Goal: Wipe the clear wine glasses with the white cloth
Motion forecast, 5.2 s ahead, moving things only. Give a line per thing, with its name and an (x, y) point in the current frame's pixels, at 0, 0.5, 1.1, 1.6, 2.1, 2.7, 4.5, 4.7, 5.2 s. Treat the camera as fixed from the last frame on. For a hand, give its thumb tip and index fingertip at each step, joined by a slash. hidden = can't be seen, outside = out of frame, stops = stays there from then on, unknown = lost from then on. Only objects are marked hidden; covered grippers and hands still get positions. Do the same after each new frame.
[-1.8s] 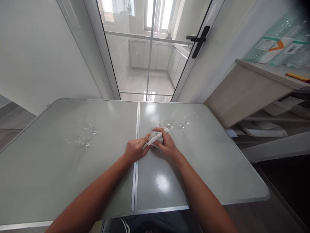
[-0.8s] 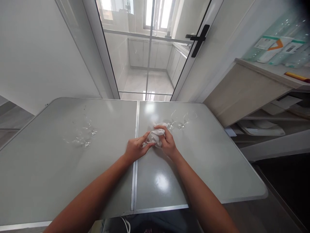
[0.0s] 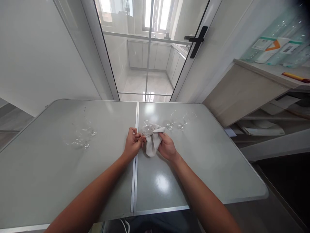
white cloth: (153, 140) (155, 139) (151, 131) (152, 136) (154, 135) (150, 141) (158, 135) (151, 140) (158, 137)
clear wine glass: (147, 133) (152, 140) (144, 135) (150, 140) (151, 136) (147, 131) (141, 133) stops
left hand: (145, 135)/(137, 136) (152, 144)/(147, 144) (143, 136)/(137, 140) (147, 146)/(145, 149) (150, 141)/(145, 143) (144, 136)/(144, 138) (139, 133)/(136, 121) (140, 135)/(138, 122) (141, 136)/(139, 123)
right hand: (159, 130)/(151, 131) (162, 130)/(154, 133) (148, 145)/(143, 135) (152, 141)/(150, 138) (158, 133)/(150, 135) (148, 138)/(145, 140) (161, 130)/(157, 133) (149, 136)/(148, 136) (155, 138)/(154, 137)

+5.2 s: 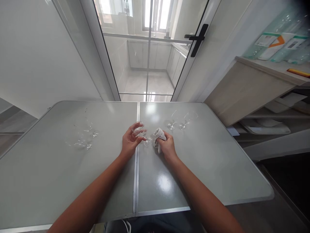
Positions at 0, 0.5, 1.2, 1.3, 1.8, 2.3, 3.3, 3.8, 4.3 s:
white cloth: (159, 137) (146, 149) (147, 150) (148, 150) (161, 148) (184, 144) (183, 152) (72, 155) (125, 141)
clear wine glass: (142, 135) (139, 133) (145, 135) (147, 136) (161, 131) (187, 127) (188, 129) stops
clear wine glass: (80, 142) (80, 142) (80, 142) (80, 142) (80, 142) (80, 142) (80, 142) (78, 148) (109, 141)
left hand: (142, 136)/(139, 123) (144, 137)/(137, 123) (149, 140)/(144, 126) (150, 141)/(146, 126) (142, 134)/(142, 126) (141, 132)/(142, 134) (137, 131)/(130, 140) (128, 126)/(125, 137) (133, 127)/(136, 135)
right hand: (156, 138)/(155, 137) (154, 153)/(141, 139) (155, 154)/(145, 146) (155, 154)/(146, 147) (169, 154)/(156, 140) (193, 152)/(181, 136) (185, 157)/(177, 149) (88, 159)/(72, 139) (119, 140)/(120, 137)

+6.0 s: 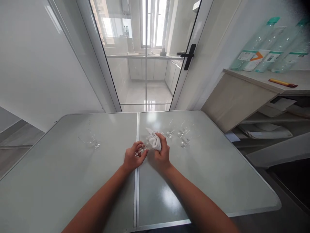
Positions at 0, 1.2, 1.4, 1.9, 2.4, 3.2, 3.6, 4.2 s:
clear wine glass: (147, 145) (150, 147) (152, 149) (150, 146) stops
left hand: (147, 151)/(144, 145) (149, 153)/(146, 149) (151, 154)/(144, 152) (150, 151)/(143, 150) (149, 152)/(142, 149) (149, 151)/(143, 150) stops
right hand: (156, 146)/(157, 133) (156, 139)/(153, 135) (157, 141)/(154, 137) (155, 142)/(152, 136) (156, 140)/(153, 138) (154, 144)/(152, 139) (155, 142)/(155, 132) (159, 139)/(158, 132)

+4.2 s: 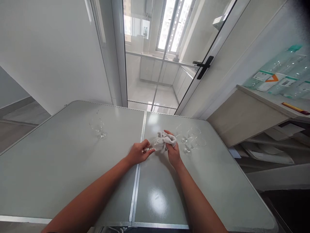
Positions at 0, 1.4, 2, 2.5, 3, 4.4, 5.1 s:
white cloth: (166, 140) (165, 141) (166, 142) (173, 139) (157, 142) (156, 142) (145, 157)
clear wine glass: (156, 145) (156, 145) (155, 145) (156, 147) (150, 140) (151, 141) (146, 140)
left hand: (154, 151)/(147, 149) (154, 150)/(147, 148) (154, 151)/(147, 148) (154, 152)/(146, 148) (148, 140)/(138, 141) (151, 143)/(147, 142) (147, 143)/(146, 132)
right hand: (166, 140)/(165, 132) (165, 140)/(165, 140) (165, 141)/(167, 141) (176, 139)/(171, 136) (161, 140)/(156, 133) (160, 140)/(150, 138) (147, 152)/(147, 149)

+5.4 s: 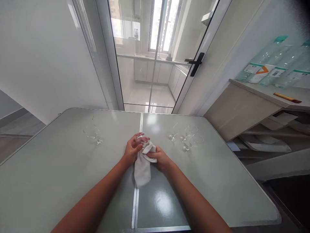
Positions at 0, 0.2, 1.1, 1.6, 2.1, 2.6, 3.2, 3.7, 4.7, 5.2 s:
white cloth: (144, 163) (144, 158) (154, 146) (159, 141) (147, 152) (154, 160) (148, 169) (165, 161) (139, 170) (91, 144)
clear wine glass: (143, 142) (142, 141) (144, 143) (146, 143) (143, 142) (145, 147) (148, 150) (169, 142) (176, 142) (176, 142)
clear wine glass: (94, 135) (94, 135) (94, 135) (94, 135) (94, 135) (94, 135) (94, 135) (94, 135) (94, 135) (88, 138)
left hand: (143, 145)/(143, 134) (142, 144)/(141, 134) (147, 151)/(141, 135) (144, 147)/(142, 133) (142, 145)/(144, 133) (143, 145)/(144, 133) (152, 156)/(151, 138) (150, 150)/(151, 137) (150, 152)/(139, 157) (143, 141)/(134, 150)
right hand: (146, 152)/(145, 151) (145, 151)/(146, 151) (152, 147)/(153, 144) (157, 144)/(156, 141) (151, 154)/(149, 155) (156, 164)/(151, 151) (153, 175)/(147, 155) (169, 166)/(165, 147) (145, 176)/(137, 156) (96, 146)/(88, 133)

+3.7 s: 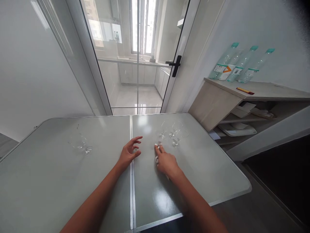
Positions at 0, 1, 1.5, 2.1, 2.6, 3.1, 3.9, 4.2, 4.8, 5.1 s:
white cloth: (157, 159) (132, 172) (78, 155) (146, 161) (151, 161) (168, 182) (167, 145) (147, 148) (146, 148) (144, 148)
clear wine glass: (82, 146) (82, 146) (75, 149) (130, 153) (139, 155) (136, 154) (142, 154) (142, 155) (140, 154) (141, 153)
left hand: (141, 151)/(141, 138) (141, 152)/(131, 159) (134, 143)/(126, 153) (131, 143)/(142, 151) (136, 151)/(146, 150) (135, 151)/(146, 150) (141, 158)/(149, 152) (143, 160)/(145, 161) (141, 158)/(144, 158) (144, 157)/(147, 154)
right hand: (161, 163)/(156, 146) (139, 176)/(129, 159) (84, 156)/(74, 143) (141, 152)/(142, 155) (160, 154)/(155, 154) (171, 164)/(170, 168) (167, 147)/(170, 155) (150, 151)/(149, 149) (150, 141)/(148, 142) (146, 140)/(146, 143)

